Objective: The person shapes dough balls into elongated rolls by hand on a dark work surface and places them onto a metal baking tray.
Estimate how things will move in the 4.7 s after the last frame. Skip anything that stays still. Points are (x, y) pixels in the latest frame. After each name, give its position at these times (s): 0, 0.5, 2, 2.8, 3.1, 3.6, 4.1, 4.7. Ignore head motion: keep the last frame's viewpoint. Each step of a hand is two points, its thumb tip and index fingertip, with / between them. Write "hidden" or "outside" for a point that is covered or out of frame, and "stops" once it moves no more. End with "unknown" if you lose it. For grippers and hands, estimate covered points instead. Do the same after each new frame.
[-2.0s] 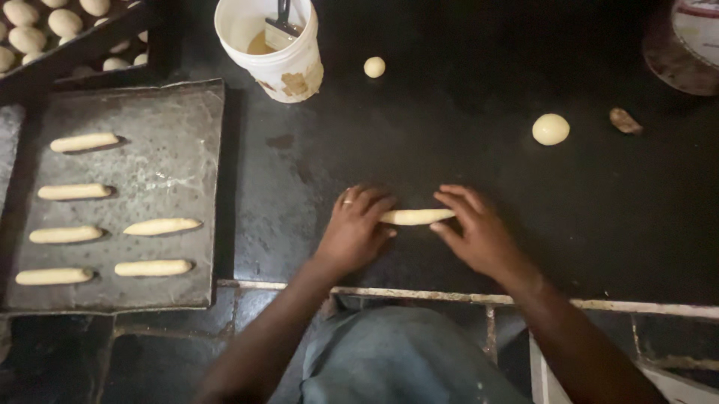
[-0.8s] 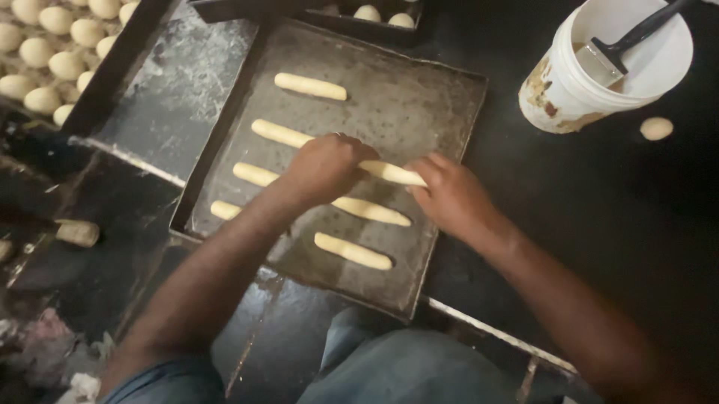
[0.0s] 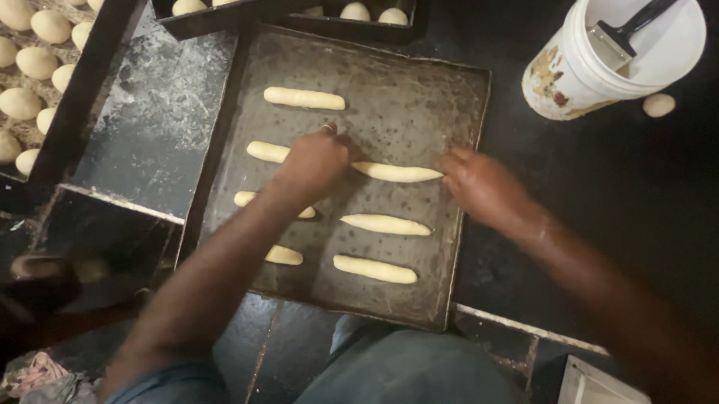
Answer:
tapered dough roll: (397, 173) (397, 172) (400, 174) (384, 159) stops
piece of pale dough: outside outside outside outside outside outside (638, 194) (600, 255)
left hand: (351, 172)/(355, 163) (361, 176)/(367, 160) (368, 186)/(382, 159) (455, 225)/(458, 208) (574, 265)/(578, 242) (553, 247)/(539, 240) (567, 248)/(553, 244) (560, 241)/(549, 242)
right hand: (447, 181)/(437, 167) (434, 189)/(433, 173) (438, 167)/(428, 151) (585, 278)/(625, 248) outside outside (654, 213)/(649, 179) (584, 288)/(608, 253)

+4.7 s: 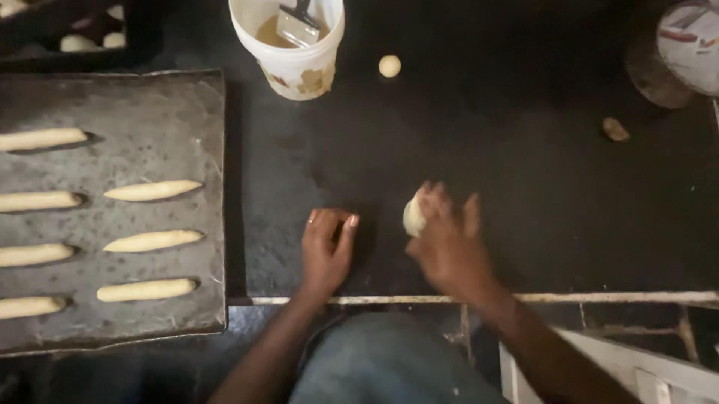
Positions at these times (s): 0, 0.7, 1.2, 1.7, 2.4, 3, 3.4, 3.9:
piece of pale dough: (420, 215) (435, 231) (419, 192) (428, 207) (420, 225) (421, 217) (414, 230) (423, 232)
left hand: (355, 215)/(351, 219) (362, 218)/(357, 221) (359, 219)/(351, 226) (376, 222)/(374, 207) (409, 228)/(408, 206) (337, 204)/(330, 195) (333, 207)/(333, 199) (345, 210)/(345, 206)
right hand: (411, 250)/(423, 211) (403, 167)/(417, 149) (403, 144)/(404, 164) (434, 199)/(427, 178) (437, 231)/(434, 221) (350, 211)/(352, 160) (379, 167)/(376, 124) (363, 210)/(368, 159)

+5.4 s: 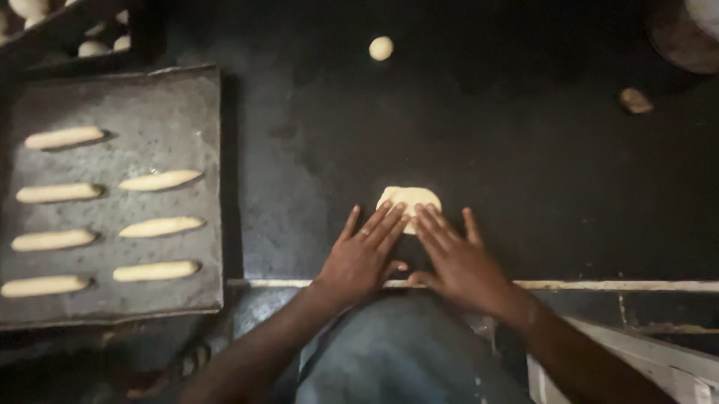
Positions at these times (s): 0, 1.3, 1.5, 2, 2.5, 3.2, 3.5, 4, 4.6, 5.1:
piece of pale dough: (409, 209) (409, 224) (403, 227) (407, 210) (408, 208) (407, 214) (407, 209) (408, 201) (410, 210) (411, 203)
left hand: (407, 267)/(405, 215) (389, 227)/(398, 223) (390, 232)/(393, 217) (390, 221)/(391, 198) (415, 247)/(405, 200) (406, 249)/(400, 199) (407, 256)/(404, 206) (408, 267)/(404, 214) (409, 246)/(404, 195) (406, 266)/(406, 212)
right hand: (407, 283)/(415, 218) (423, 234)/(420, 216) (420, 239)/(415, 217) (427, 217)/(423, 198) (402, 260)/(409, 199) (412, 263)/(416, 209) (405, 270)/(412, 209) (402, 276)/(412, 212) (405, 260)/(414, 203) (408, 267)/(415, 209)

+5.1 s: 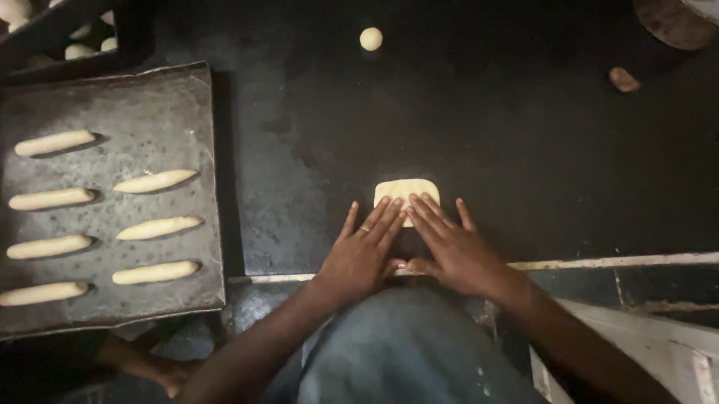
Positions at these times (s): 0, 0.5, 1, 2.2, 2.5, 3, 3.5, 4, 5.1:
piece of pale dough: (407, 201) (406, 202) (408, 205) (414, 213) (411, 215) (403, 215) (403, 225) (402, 225) (405, 230)
left hand: (404, 265)/(402, 211) (392, 219)/(395, 191) (393, 213)/(404, 193) (407, 229)/(399, 193) (414, 269)/(405, 221) (408, 255)/(404, 215) (406, 289)/(394, 231) (404, 278)/(400, 235) (404, 280)/(400, 243)
right hand: (406, 266)/(411, 206) (429, 220)/(425, 213) (424, 207)/(414, 192) (435, 217)/(416, 197) (425, 244)/(412, 219) (420, 241)/(409, 213) (427, 252)/(411, 227) (415, 260)/(404, 234) (420, 268)/(408, 242)

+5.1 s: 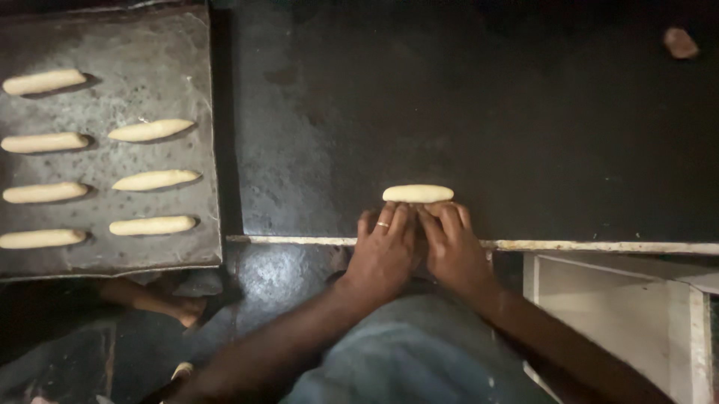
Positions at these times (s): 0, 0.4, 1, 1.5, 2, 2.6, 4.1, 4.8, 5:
piece of pale dough: (418, 194) (418, 186) (450, 150) (468, 131) (463, 133) (461, 170) (454, 149) (455, 150) (423, 154)
left hand: (415, 246)/(412, 208) (408, 170)/(400, 143) (444, 128)/(427, 79) (462, 88)/(442, 47) (458, 97)/(433, 57) (460, 190)/(452, 142) (456, 160)/(443, 114) (455, 155)/(449, 133) (388, 151)/(375, 137)
right hand: (431, 235)/(420, 207) (436, 166)/(435, 147) (441, 115)/(448, 76) (461, 88)/(470, 46) (457, 93)/(465, 52) (461, 175)/(460, 129) (454, 147)/(458, 104) (513, 162)/(505, 150) (527, 153)/(527, 138)

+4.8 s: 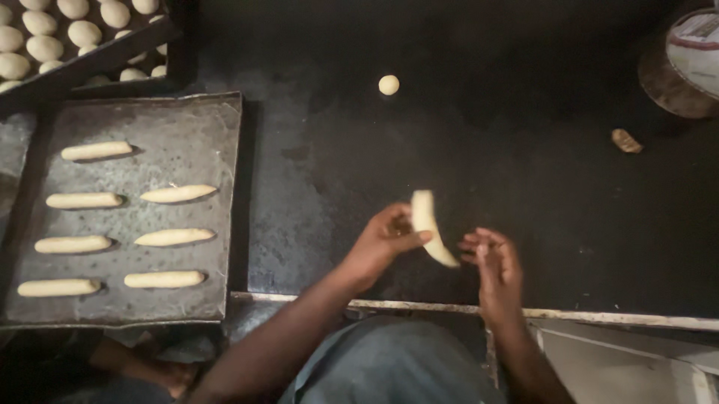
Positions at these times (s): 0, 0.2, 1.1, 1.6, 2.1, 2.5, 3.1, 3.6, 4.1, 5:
piece of pale dough: (428, 230) (403, 230) (433, 216) (437, 194) (435, 185) (423, 202) (408, 192) (408, 191) (407, 190) (401, 231)
left hand: (427, 235)/(424, 215) (372, 225)/(362, 211) (429, 187)/(413, 148) (434, 166)/(414, 131) (429, 160)/(407, 127) (424, 197)/(406, 160) (403, 157)/(382, 126) (398, 171)/(375, 137) (398, 170)/(373, 134) (386, 217)/(386, 193)
right hand: (482, 244)/(476, 232) (494, 237)/(496, 224) (431, 186)/(442, 158) (435, 163)/(447, 136) (432, 150)/(445, 124) (428, 194)/(434, 161) (410, 169)/(426, 139) (409, 175)/(430, 137) (412, 172)/(436, 134) (458, 209)/(451, 200)

